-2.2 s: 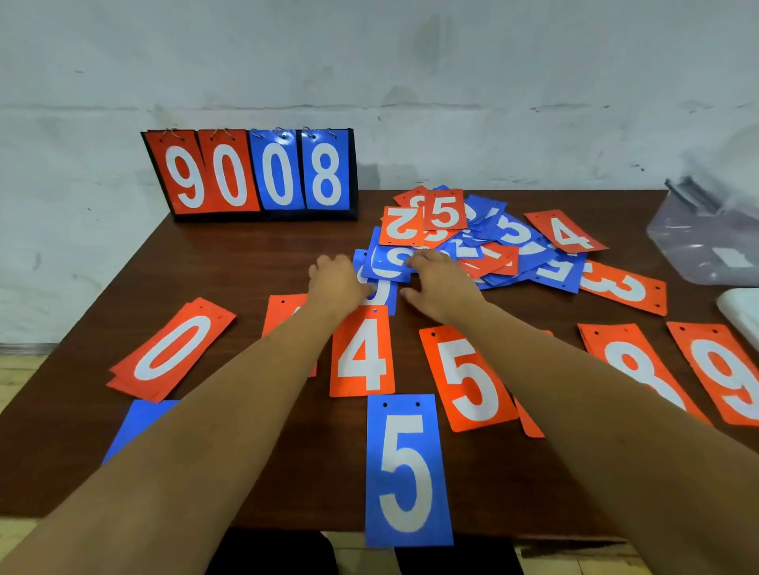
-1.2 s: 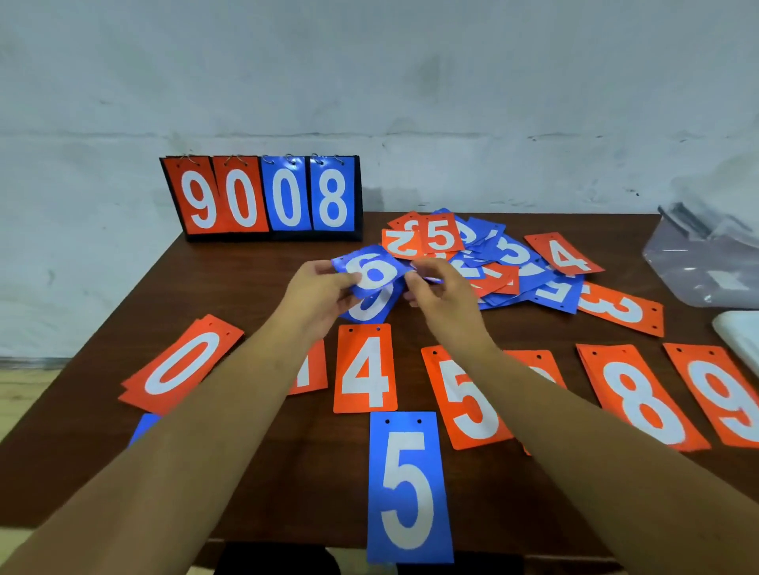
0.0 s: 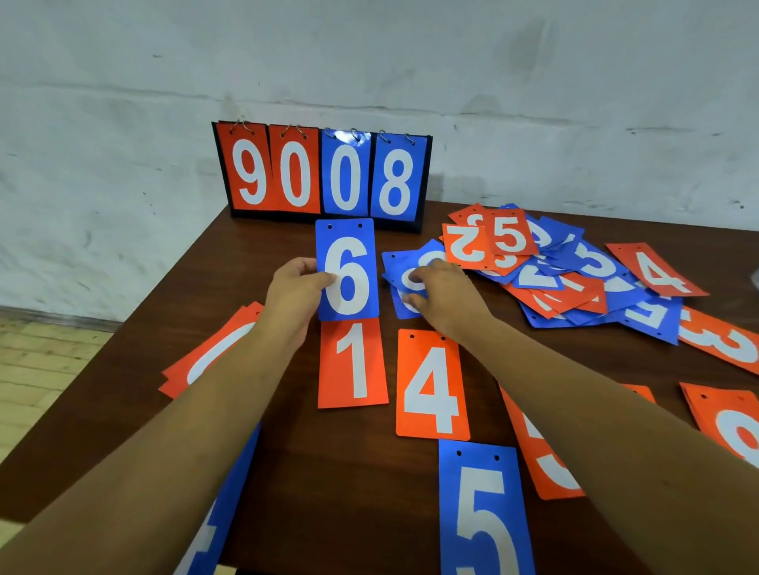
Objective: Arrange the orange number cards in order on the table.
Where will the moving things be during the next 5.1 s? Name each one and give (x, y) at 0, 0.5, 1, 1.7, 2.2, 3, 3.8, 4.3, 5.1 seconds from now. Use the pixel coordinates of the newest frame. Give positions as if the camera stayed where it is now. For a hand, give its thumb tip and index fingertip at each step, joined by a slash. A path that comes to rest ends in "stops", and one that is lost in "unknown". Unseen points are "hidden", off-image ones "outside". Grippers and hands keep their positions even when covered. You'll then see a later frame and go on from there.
blue 6 card: (347, 270) (348, 287) (435, 331) (367, 371) (437, 477) (423, 414) (305, 439) (336, 438) (563, 542)
blue 3 card: (425, 261) (406, 258) (441, 381) (415, 405) (375, 441) (263, 439) (129, 438) stops
blue 4 cards: (219, 516) (219, 516) (219, 516) (219, 516) (219, 516) (219, 516) (168, 565) (203, 564) (203, 564)
left hand: (337, 270)/(325, 267) (333, 285)/(323, 280) (406, 353)/(410, 350) (382, 435)/(384, 405) (354, 491)/(345, 443) (214, 472)/(208, 446) (209, 512)/(217, 462) (239, 472)/(240, 437) (501, 541)/(508, 499)
right hand: (405, 291)/(412, 271) (462, 262)/(448, 252) (488, 374)/(481, 291) (466, 418)/(452, 391) (405, 473)/(406, 441) (435, 416)/(451, 412) (301, 429)/(308, 432) (329, 445)/(341, 433) (609, 554)/(601, 477)

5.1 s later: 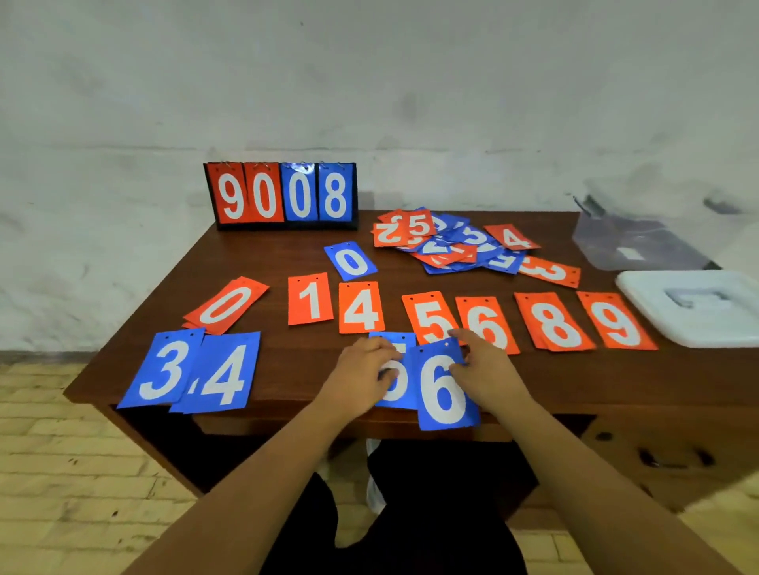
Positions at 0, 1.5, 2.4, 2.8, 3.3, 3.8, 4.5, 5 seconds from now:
blue 6 card: (445, 385) (430, 364) stops
blue 0 card: (350, 261) (355, 264) (343, 242) (342, 238) (379, 261) (376, 257) (272, 276) (263, 296)
orange 2 card: (389, 234) (389, 234) (406, 205) (403, 200) (403, 268) (406, 257) (397, 263) (333, 286)
blue 5 card: (394, 371) (378, 373) stops
left hand: (396, 368)/(403, 352) (360, 259)/(344, 240) (339, 207)/(339, 209) (328, 205)/(325, 205) (377, 239)/(381, 241) (383, 248)/(380, 242) (262, 259)/(262, 256) (250, 272)/(251, 269)
right hand: (452, 362)/(451, 330) (414, 258)/(427, 244) (417, 208)/(410, 204) (443, 200)/(435, 194) (430, 251)/(419, 222) (416, 260)/(419, 250) (408, 260)/(409, 261) (343, 281)/(343, 288)

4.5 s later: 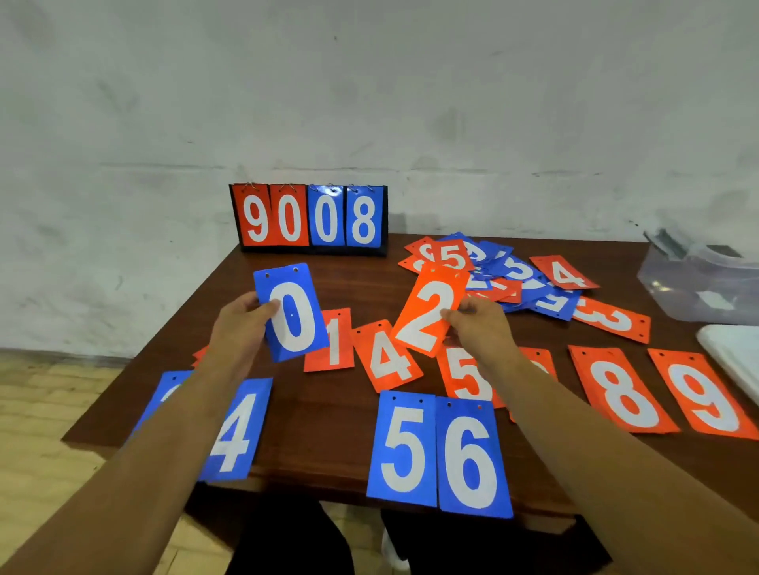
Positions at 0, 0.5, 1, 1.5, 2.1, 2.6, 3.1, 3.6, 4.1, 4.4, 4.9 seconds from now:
blue 3 card: (166, 397) (166, 397) (166, 397) (166, 397) (166, 397) (166, 397) (175, 416) (226, 411) stops
blue 0 card: (291, 313) (278, 330) (306, 328) (322, 334) (367, 341) (260, 372) (129, 398) (170, 405) (156, 396) stops
orange 2 card: (431, 309) (357, 327) (379, 322) (376, 349) stops
blue 4 cards: (235, 430) (235, 430) (235, 430) (235, 430) (235, 430) (235, 430) (231, 412) (284, 412) (287, 422) stops
orange 0 cards: (202, 354) (202, 354) (202, 354) (202, 354) (202, 354) (202, 354) (202, 354) (202, 354) (228, 340) (253, 325) (265, 320)
left hand: (279, 299)/(279, 294) (267, 310)/(268, 305) (297, 305)/(292, 305) (313, 317)/(304, 317) (321, 347)/(327, 334) (216, 351)/(216, 359) (101, 393)/(119, 372) (145, 397)/(142, 376) (224, 347)/(216, 332) (249, 332)/(246, 317) (293, 292)/(293, 279)
right hand: (444, 306)/(445, 306) (368, 321)/(368, 329) (391, 312)/(396, 319) (361, 296)/(361, 313) (387, 317)/(389, 320) (292, 350)/(290, 353) (157, 456)/(160, 416) (219, 453)/(217, 413) (270, 375)/(277, 355) (270, 348)/(269, 334) (347, 291)/(354, 279)

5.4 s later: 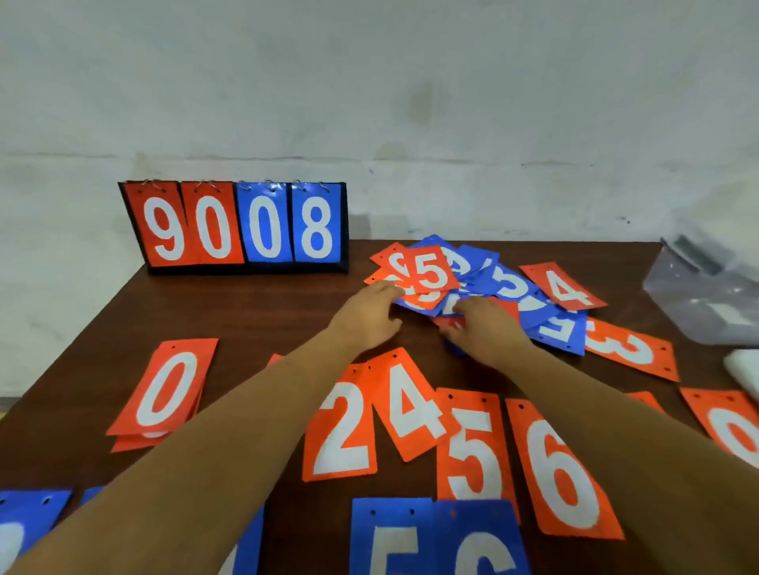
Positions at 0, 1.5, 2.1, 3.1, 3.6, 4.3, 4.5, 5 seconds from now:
orange 2 card: (504, 311) (485, 323) (465, 320) (427, 457) (419, 490) (348, 414) (338, 421) (351, 493)
blue 8 card: (417, 306) (408, 381) (402, 380) (422, 383) (406, 386) (204, 395) (225, 401) (364, 419)
left hand: (399, 318)/(402, 287) (396, 377)/(388, 374) (391, 376)/(384, 375) (410, 441)/(392, 418) (382, 438)/(379, 417) (189, 399)/(186, 391) (210, 404)/(205, 405) (351, 426)/(352, 414)
right hand: (442, 325)/(455, 306) (467, 348)/(477, 317) (505, 312)/(507, 303) (483, 476)/(494, 440) (436, 469)/(446, 472) (364, 394)/(379, 388) (356, 408)/(379, 385) (391, 402)/(392, 401)

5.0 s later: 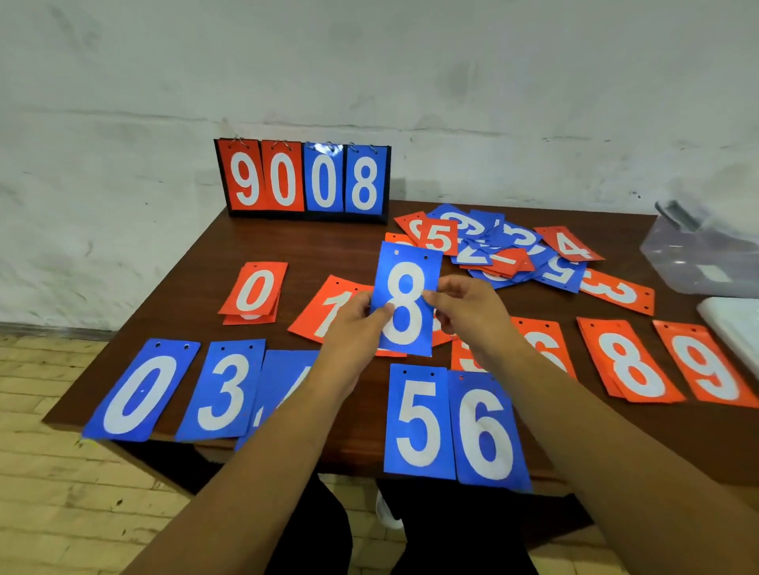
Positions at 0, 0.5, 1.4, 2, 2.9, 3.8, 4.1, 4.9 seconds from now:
blue 8 card: (404, 299) (588, 386) (649, 452) stops
blue 2 card: (472, 254) (472, 254) (472, 254) (476, 251) (480, 252) (511, 248) (524, 266) (502, 300)
blue 5 card: (561, 273) (561, 273) (561, 273) (573, 266) (580, 272) (544, 303) (558, 312) (533, 333)
left hand: (396, 301)/(395, 298) (516, 380)/(515, 375) (550, 350)/(554, 331) (489, 272)/(487, 245) (467, 231)/(464, 236) (496, 290)/(489, 278) (519, 311)/(507, 300) (492, 330)/(482, 323)
right hand: (424, 287)/(424, 290) (608, 373)/(609, 373) (634, 363)/(648, 345) (527, 280)/(535, 264) (598, 262)/(597, 242) (582, 281)/(583, 273) (583, 268)/(585, 266) (543, 272)/(541, 273)

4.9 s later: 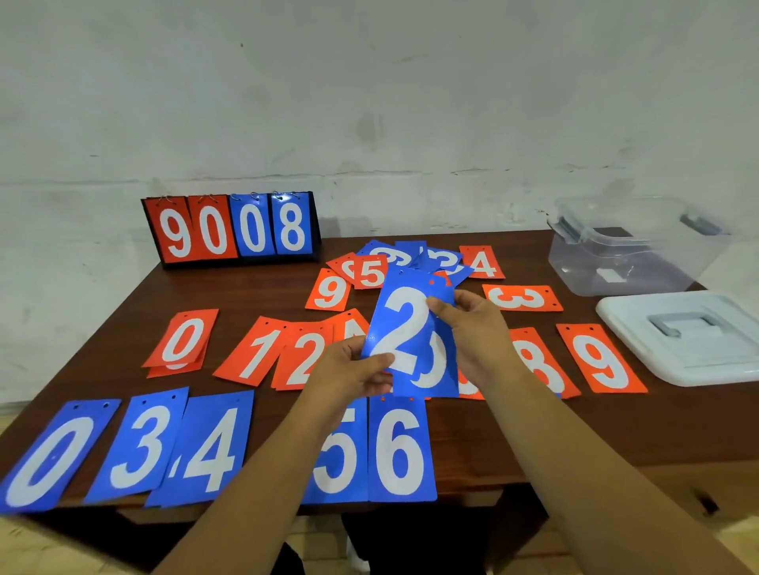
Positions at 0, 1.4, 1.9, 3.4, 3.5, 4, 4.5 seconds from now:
blue 3 card: (139, 443) (139, 443) (139, 443) (155, 456) (155, 453) (155, 446) (182, 429)
blue 2 card: (400, 322) (109, 413) (97, 445) stops
blue 5 card: (431, 350) (299, 380) (171, 451) (297, 408) (288, 428) (317, 427) (291, 413)
blue 5 card: (338, 454) (338, 454) (338, 454) (338, 454) (338, 454) (373, 456) (360, 434)
blue 4 cards: (210, 448) (210, 448) (210, 448) (240, 427) (239, 425) (237, 424) (224, 430)
left hand: (393, 351)/(388, 346) (97, 439)/(91, 447) (43, 452)/(51, 448) (236, 458)/(247, 421) (231, 456)/(243, 421) (223, 455)/(239, 426) (166, 454)/(178, 428)
right hand: (430, 293)/(433, 294) (317, 350)/(322, 360) (184, 406)/(186, 417) (318, 375)/(321, 378) (311, 392)/(317, 392) (326, 395)/(336, 386) (217, 467)/(217, 430)

